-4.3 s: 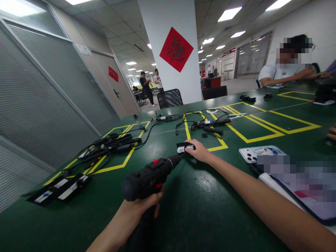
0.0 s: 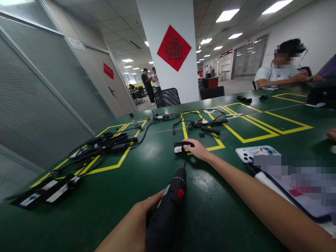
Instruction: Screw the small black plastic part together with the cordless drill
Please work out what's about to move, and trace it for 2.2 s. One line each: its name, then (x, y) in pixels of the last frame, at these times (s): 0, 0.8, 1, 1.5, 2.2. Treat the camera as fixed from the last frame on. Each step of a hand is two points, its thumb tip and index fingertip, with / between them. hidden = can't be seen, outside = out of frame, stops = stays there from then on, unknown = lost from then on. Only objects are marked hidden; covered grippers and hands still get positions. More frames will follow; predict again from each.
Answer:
black and red cordless drill: (167, 213) (187, 225) (202, 224) stops
left hand: (177, 229)/(179, 190) outside/(171, 221) outside/(185, 219) (183, 156)/(182, 145) (182, 154)/(181, 145)
right hand: (185, 147)/(182, 142) (189, 142)/(185, 140) (192, 139)/(188, 138) (196, 135)/(192, 136) (189, 133)/(188, 133)

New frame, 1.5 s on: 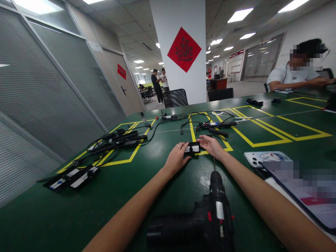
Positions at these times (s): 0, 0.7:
right hand: (204, 137)/(200, 137) (198, 133)/(197, 134)

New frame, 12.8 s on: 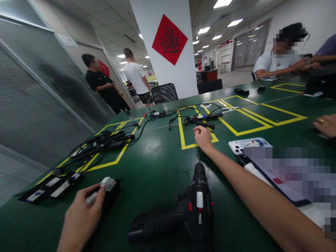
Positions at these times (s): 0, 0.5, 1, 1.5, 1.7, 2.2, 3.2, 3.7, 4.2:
small black plastic part with white label: (103, 191) (177, 150) (179, 149) (178, 148) (178, 148) (179, 148) (180, 145) stops
left hand: (103, 186)/(98, 187) (178, 151)/(179, 146) (180, 157)/(183, 150) (178, 153)/(178, 149) (177, 151)/(181, 147) (178, 151)/(180, 147) (174, 152)/(178, 144) unknown
right hand: (198, 131)/(193, 131) (175, 145)/(176, 137) (179, 155)/(174, 145) (180, 153)/(179, 144) (179, 154)/(179, 145) (179, 154)/(179, 145) (182, 150)/(181, 144) stops

